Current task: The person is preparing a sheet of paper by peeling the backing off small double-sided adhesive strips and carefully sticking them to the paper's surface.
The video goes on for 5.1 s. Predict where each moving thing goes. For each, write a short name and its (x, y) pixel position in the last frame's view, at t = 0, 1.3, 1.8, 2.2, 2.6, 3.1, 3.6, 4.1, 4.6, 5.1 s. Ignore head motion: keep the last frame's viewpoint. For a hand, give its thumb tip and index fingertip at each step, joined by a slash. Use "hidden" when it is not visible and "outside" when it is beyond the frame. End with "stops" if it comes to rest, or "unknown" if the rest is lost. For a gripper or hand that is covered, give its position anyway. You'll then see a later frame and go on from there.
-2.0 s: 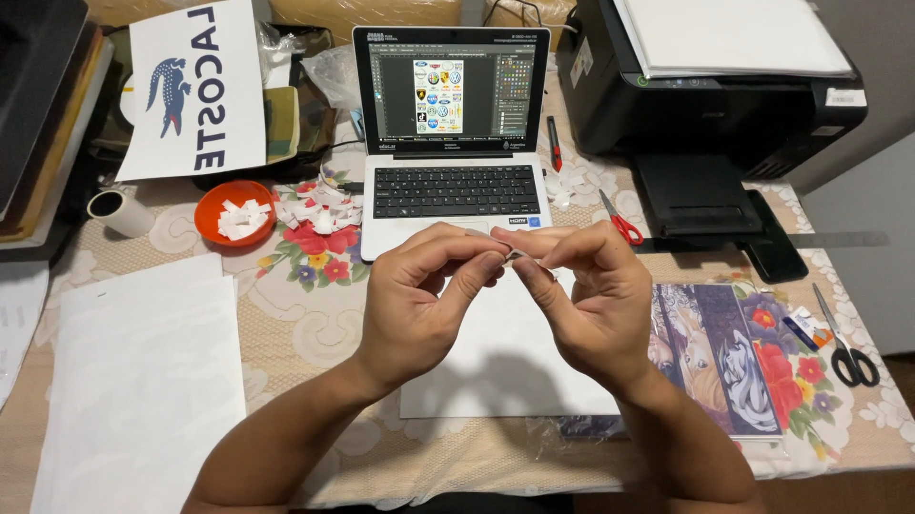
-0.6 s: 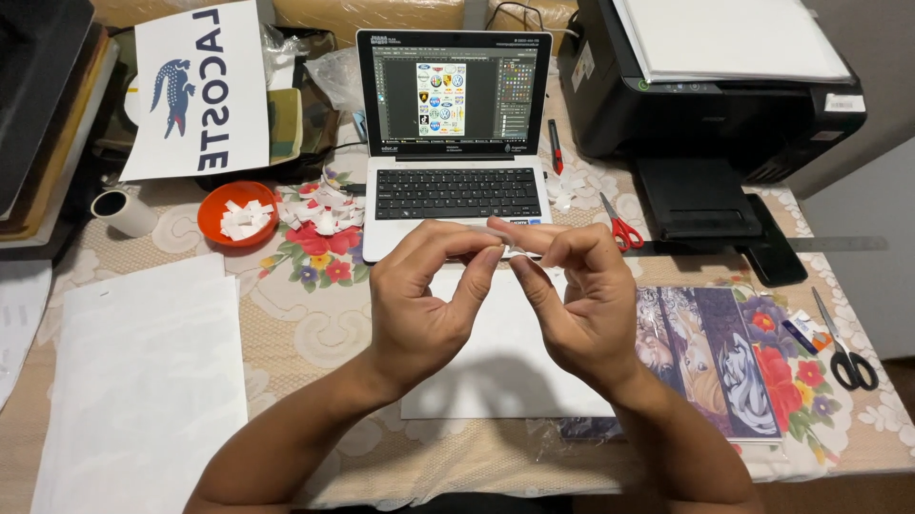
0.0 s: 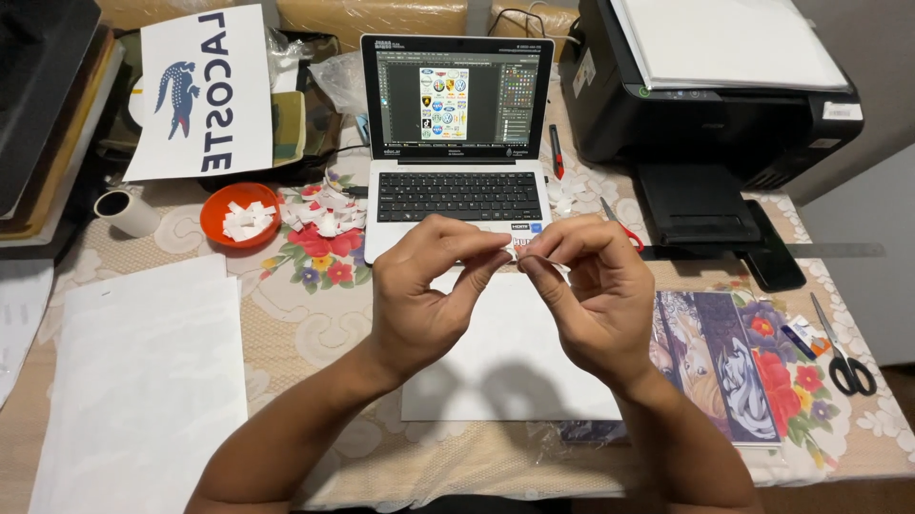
small white adhesive strip: (515, 253) (525, 271) (529, 270) (527, 271) (522, 280) (514, 288) (510, 310) (552, 273) (544, 270) (526, 266)
left hand: (503, 250)/(507, 235) (504, 278)/(487, 255) (502, 281)/(485, 256) (505, 283)/(485, 260) (520, 292)/(487, 253) (517, 295)/(462, 300) (525, 330)/(441, 301) (526, 316)/(528, 290) (522, 289)/(529, 280) (504, 268)/(500, 274)
right hand: (529, 260)/(557, 264) (529, 279)/(540, 261) (525, 281)/(539, 261) (526, 281)/(539, 261) (520, 299)/(548, 271) (523, 306)/(563, 285) (524, 346)/(552, 314) (530, 294)/(571, 282) (523, 287)/(560, 274) (523, 288)/(545, 265)

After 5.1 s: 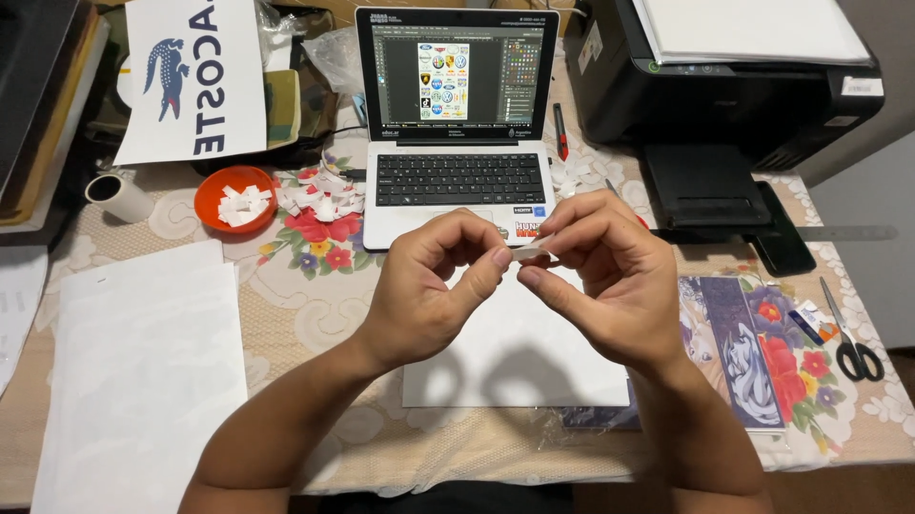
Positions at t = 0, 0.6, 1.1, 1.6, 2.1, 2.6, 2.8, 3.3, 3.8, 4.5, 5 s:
small white adhesive strip: (528, 253) (524, 251) (522, 254) (519, 253) (527, 249) (521, 265) (527, 275) (538, 265) (304, 330) (365, 260) hidden
left hand: (506, 255)/(501, 261) (505, 260)/(495, 270) (513, 262)/(488, 244) (508, 267)/(504, 230) (508, 252)/(510, 250) (526, 271)/(511, 274) (512, 274)/(517, 280) (508, 258)/(513, 270) (229, 315)/(248, 326) (337, 253)/(341, 253) (215, 188)/(217, 189)
right hand: (525, 276)/(548, 252) (518, 261)/(539, 261) (516, 270)/(576, 222) (545, 239)/(577, 226) (558, 240)/(580, 206) (527, 271)/(553, 221) (546, 264)/(562, 218) (566, 311)/(554, 211) (338, 306)/(336, 260) (517, 260)/(530, 214) (416, 370)/(395, 351)

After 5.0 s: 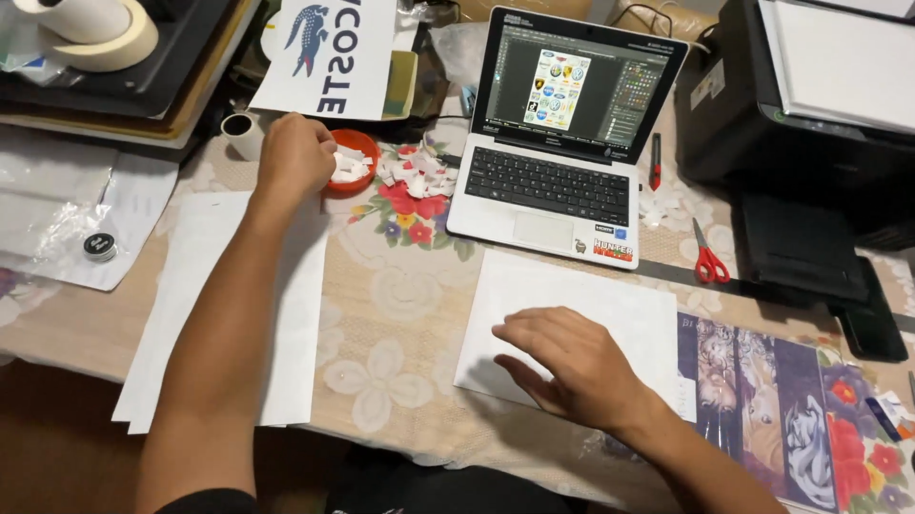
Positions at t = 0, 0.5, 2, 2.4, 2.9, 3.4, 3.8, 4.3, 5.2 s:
white paper sheet: (572, 303) (572, 303) (572, 303) (572, 303) (607, 353) (616, 333) (655, 217) (638, 193) (640, 253)
left hand: (332, 148)/(333, 150) (324, 140)/(325, 141) (423, 171)/(428, 160) (427, 178)/(425, 139) (489, 322)/(480, 280) (465, 311)/(457, 265) (400, 356)/(469, 270) (562, 338)/(544, 322) (500, 293)/(508, 271)
right hand: (499, 356)/(488, 333) (581, 307)/(586, 300) (621, 309)/(639, 279) (613, 318)/(635, 274) (595, 317)/(609, 285) (621, 289)/(638, 286) (688, 241)/(691, 241) (669, 255)/(674, 247) (629, 325)/(654, 328)

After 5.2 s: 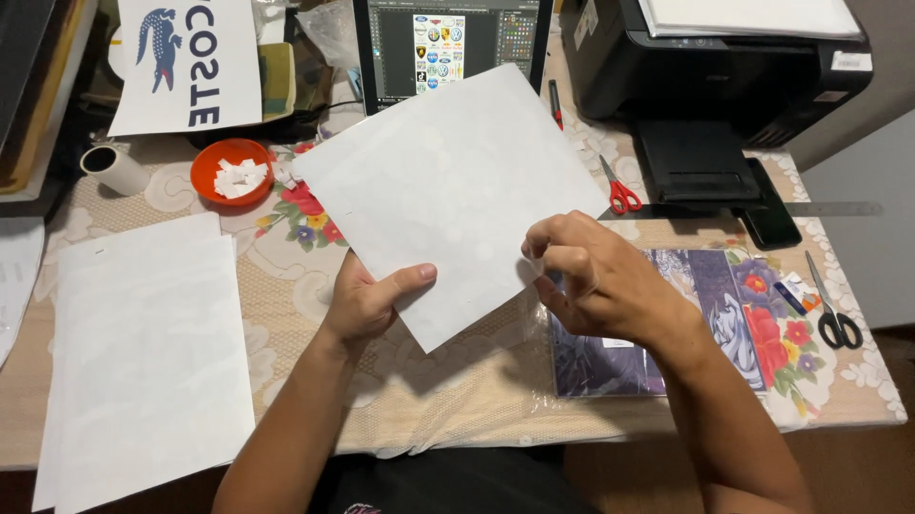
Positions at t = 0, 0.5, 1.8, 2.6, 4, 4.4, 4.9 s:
white paper sheet: (450, 200) (455, 208) (433, 184) (420, 153) (529, 182) (524, 289) (519, 284)
small white adhesive strip: (538, 266) hidden (510, 250) (514, 242) hidden (520, 354) (481, 300)
left hand: (415, 272)/(419, 248) (429, 259)/(427, 244) (378, 221)/(377, 216) (364, 223)/(362, 209) (413, 253)/(418, 234) (471, 290)/(471, 281) (348, 233)/(342, 220)
right hand: (534, 272)/(548, 270) (522, 286)/(515, 284) (515, 253)/(522, 250) (520, 251)/(524, 249) (547, 296)/(558, 303) (515, 359)/(531, 360) (485, 292)/(501, 294)

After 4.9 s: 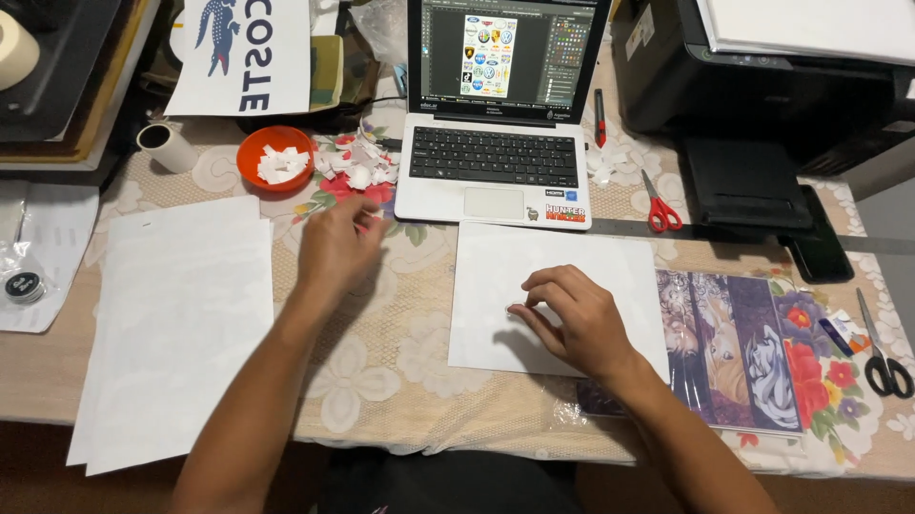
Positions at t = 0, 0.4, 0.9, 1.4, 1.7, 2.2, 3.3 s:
small white adhesive strip: (510, 308) (496, 282) (505, 278) (507, 280) (516, 236) (523, 216) (528, 232)
translucent curled backing strip: hidden hidden hidden hidden (458, 163) (519, 209) hidden
left hand: (382, 228)/(378, 215) (371, 186)/(380, 179) (370, 176)/(377, 172) (373, 162)/(373, 165) (439, 165)/(442, 162) (500, 204)/(505, 210) (351, 177)/(369, 166)
right hand: (516, 301)/(532, 305) (500, 276)/(515, 279) (510, 273)/(532, 283) (514, 274)/(534, 286) (520, 236)/(544, 252) (520, 223)/(552, 203) (533, 232)/(552, 207)

